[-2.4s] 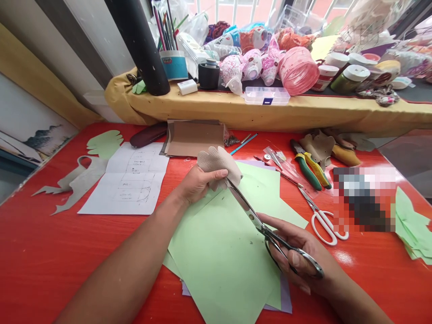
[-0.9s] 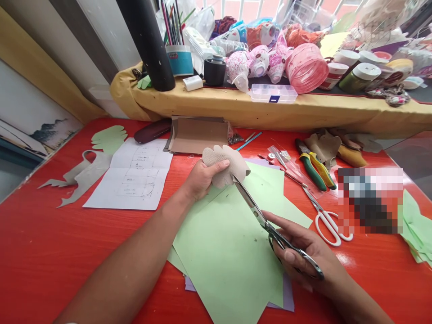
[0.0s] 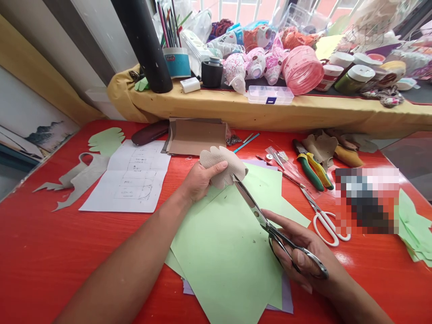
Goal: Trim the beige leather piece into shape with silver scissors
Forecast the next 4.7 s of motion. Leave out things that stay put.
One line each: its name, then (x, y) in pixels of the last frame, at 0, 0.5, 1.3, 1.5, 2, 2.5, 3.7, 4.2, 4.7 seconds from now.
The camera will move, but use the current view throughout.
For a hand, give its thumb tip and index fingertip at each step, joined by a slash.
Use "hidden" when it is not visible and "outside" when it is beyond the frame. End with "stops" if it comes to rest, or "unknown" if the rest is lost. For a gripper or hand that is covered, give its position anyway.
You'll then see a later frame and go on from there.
right hand: (292, 250)/(258, 213) (299, 251)/(261, 213) (300, 248)/(261, 212) (302, 247)/(264, 213) (304, 247)/(264, 215) (294, 245)/(264, 215) (311, 243)/(270, 216) (303, 243)/(269, 219) (298, 243)/(266, 219)

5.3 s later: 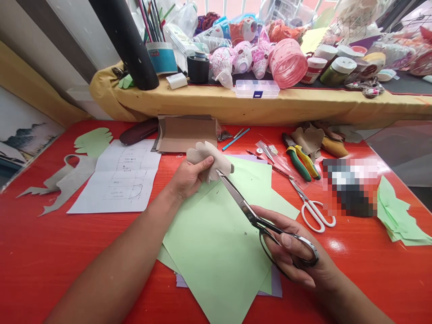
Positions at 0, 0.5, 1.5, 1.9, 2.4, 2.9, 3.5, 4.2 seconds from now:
right hand: (278, 233)/(251, 211) (293, 231)/(254, 209) (277, 232)/(252, 210) (275, 234)/(251, 210) (279, 234)/(251, 209) (291, 227)/(254, 208) (289, 224)/(253, 209) (283, 231)/(252, 211)

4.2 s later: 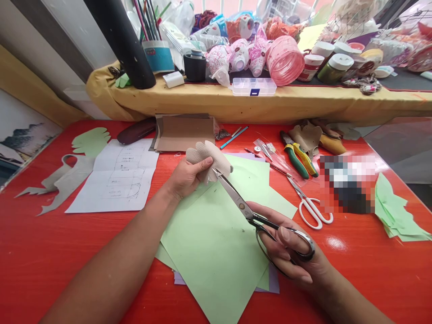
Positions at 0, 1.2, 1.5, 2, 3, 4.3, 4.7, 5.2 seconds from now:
beige scalloped leather piece: (209, 159) (207, 154) (219, 174) (238, 205) (245, 216) (227, 208) (221, 206) (225, 207)
large silver scissors: (252, 217) (273, 200) (274, 208) (271, 222) (287, 211) (267, 219) (247, 230) (246, 225)
left hand: (215, 158)/(216, 155) (218, 151)/(215, 160) (227, 169)/(224, 164) (252, 221)/(246, 208) (240, 210)/(237, 193) (225, 190)/(221, 183) (218, 189)/(219, 180) (217, 190)/(206, 186)
right hand: (279, 227)/(249, 209) (271, 209)/(265, 180) (269, 213)/(260, 180) (265, 228)/(248, 218) (279, 215)/(271, 212) (260, 244)/(244, 216) (244, 265)/(232, 218) (244, 258)/(232, 214)

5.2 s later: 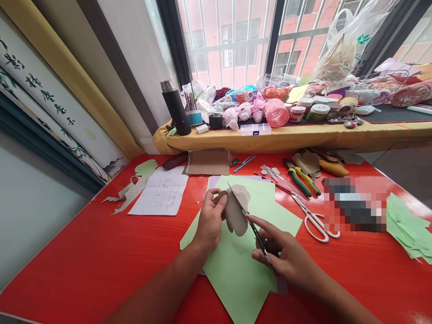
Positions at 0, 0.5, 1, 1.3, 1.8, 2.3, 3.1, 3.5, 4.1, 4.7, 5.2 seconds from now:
left hand: (229, 193)/(222, 194) (224, 190)/(227, 193) (226, 192)/(228, 195) (232, 195)/(230, 197) (225, 192)/(226, 196) (228, 194)/(224, 196) (226, 193)/(224, 193) (226, 192)/(226, 193) (225, 191)/(224, 192) stops

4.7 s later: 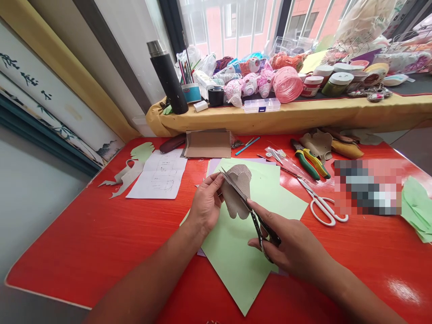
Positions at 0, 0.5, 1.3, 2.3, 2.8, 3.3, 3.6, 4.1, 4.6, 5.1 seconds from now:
beige scalloped leather piece: (236, 191) (236, 190) (236, 191) (236, 192) (235, 191) (230, 194) (228, 194) (226, 198) stops

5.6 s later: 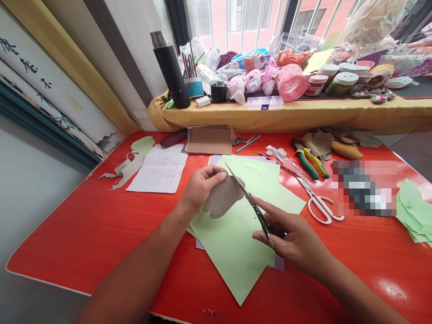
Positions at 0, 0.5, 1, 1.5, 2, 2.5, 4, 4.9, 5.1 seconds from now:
beige scalloped leather piece: (223, 195) (222, 194) (221, 195) (223, 196) (224, 197) (224, 196) (240, 225) (251, 212) (251, 213)
large silver scissors: (255, 207) (255, 205) (253, 208) (252, 209) (253, 210) (252, 210) (267, 205) (279, 195) (278, 196)
left hand: (229, 172)/(226, 177) (228, 169)/(225, 176) (226, 169)/(224, 176) (228, 171)/(225, 176) (229, 172)/(226, 176) (228, 171)/(225, 176) (251, 189)/(238, 204) (256, 202)/(246, 201) (257, 201)/(250, 200)
right hand: (254, 230)/(246, 197) (254, 232)/(247, 197) (255, 234)/(246, 200) (251, 235)/(244, 201) (251, 236)/(243, 201) (252, 235)/(243, 200) (257, 214)/(255, 213) (275, 200)/(276, 208) (274, 200)/(274, 207)

